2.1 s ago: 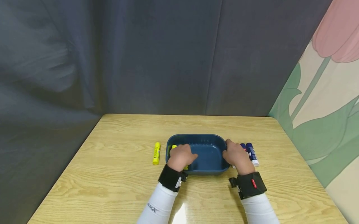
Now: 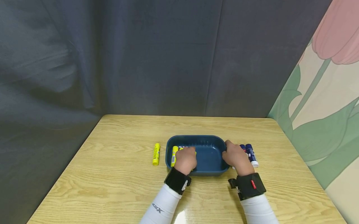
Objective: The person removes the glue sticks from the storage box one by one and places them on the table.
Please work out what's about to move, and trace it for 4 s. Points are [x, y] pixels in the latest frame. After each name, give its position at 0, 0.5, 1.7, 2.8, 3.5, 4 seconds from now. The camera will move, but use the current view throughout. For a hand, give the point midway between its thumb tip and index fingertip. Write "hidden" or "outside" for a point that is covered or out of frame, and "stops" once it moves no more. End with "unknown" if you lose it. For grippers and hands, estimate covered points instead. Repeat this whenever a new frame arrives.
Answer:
yellow glue stick: [195, 157] [194, 159] [195, 158] [196, 158] [194, 156] [186, 151]
left hand: [198, 157] [197, 158] [200, 157] [200, 157] [199, 154] [193, 149]

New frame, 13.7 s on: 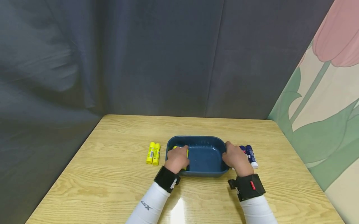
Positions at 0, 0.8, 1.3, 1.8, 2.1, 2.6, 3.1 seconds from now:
yellow glue stick: [187, 157] [189, 155] [190, 154] [189, 152] [188, 150] [181, 146] [162, 141]
left hand: [192, 154] [194, 154] [195, 153] [196, 151] [194, 149] [187, 144] [169, 138]

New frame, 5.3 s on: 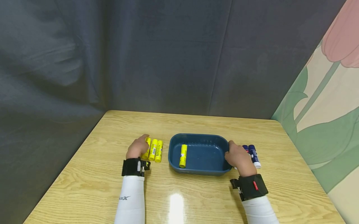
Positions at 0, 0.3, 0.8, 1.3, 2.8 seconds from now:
left hand: [151, 140] [151, 140] [150, 140] [150, 140] [162, 137]

